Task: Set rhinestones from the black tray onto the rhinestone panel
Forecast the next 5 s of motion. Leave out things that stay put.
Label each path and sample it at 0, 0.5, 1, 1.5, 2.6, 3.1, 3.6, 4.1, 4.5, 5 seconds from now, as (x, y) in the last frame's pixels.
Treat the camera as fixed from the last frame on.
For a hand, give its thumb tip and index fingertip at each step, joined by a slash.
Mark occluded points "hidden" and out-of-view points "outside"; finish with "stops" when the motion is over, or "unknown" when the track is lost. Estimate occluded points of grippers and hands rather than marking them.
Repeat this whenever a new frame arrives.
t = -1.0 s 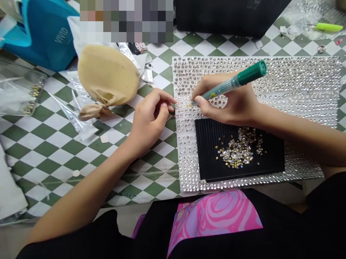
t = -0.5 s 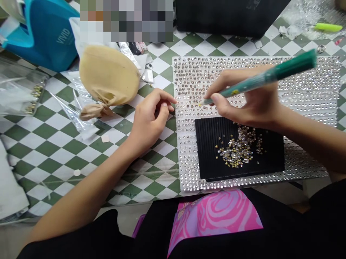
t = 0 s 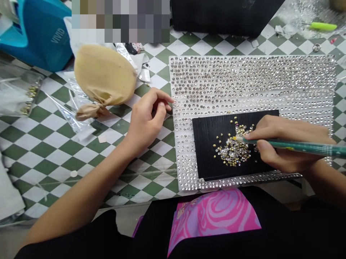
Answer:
green rhinestone picker pen: (292, 145) (289, 148) (277, 80) (226, 90) (287, 146) (288, 145) (237, 65) (224, 70) (281, 132) (279, 163)
right hand: (255, 143)/(247, 146) (250, 142)/(242, 145) (226, 93)/(221, 98) (196, 100)/(192, 101) (249, 143)/(241, 149) (252, 141)/(244, 148) (198, 84)/(200, 92) (191, 87)/(196, 93) (234, 131)/(230, 138) (237, 156)/(228, 160)

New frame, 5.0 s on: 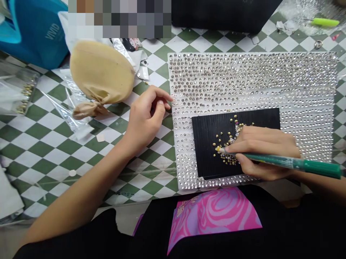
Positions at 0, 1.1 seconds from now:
green rhinestone picker pen: (279, 161) (211, 51)
right hand: (237, 154)/(228, 159) (183, 81)/(191, 87)

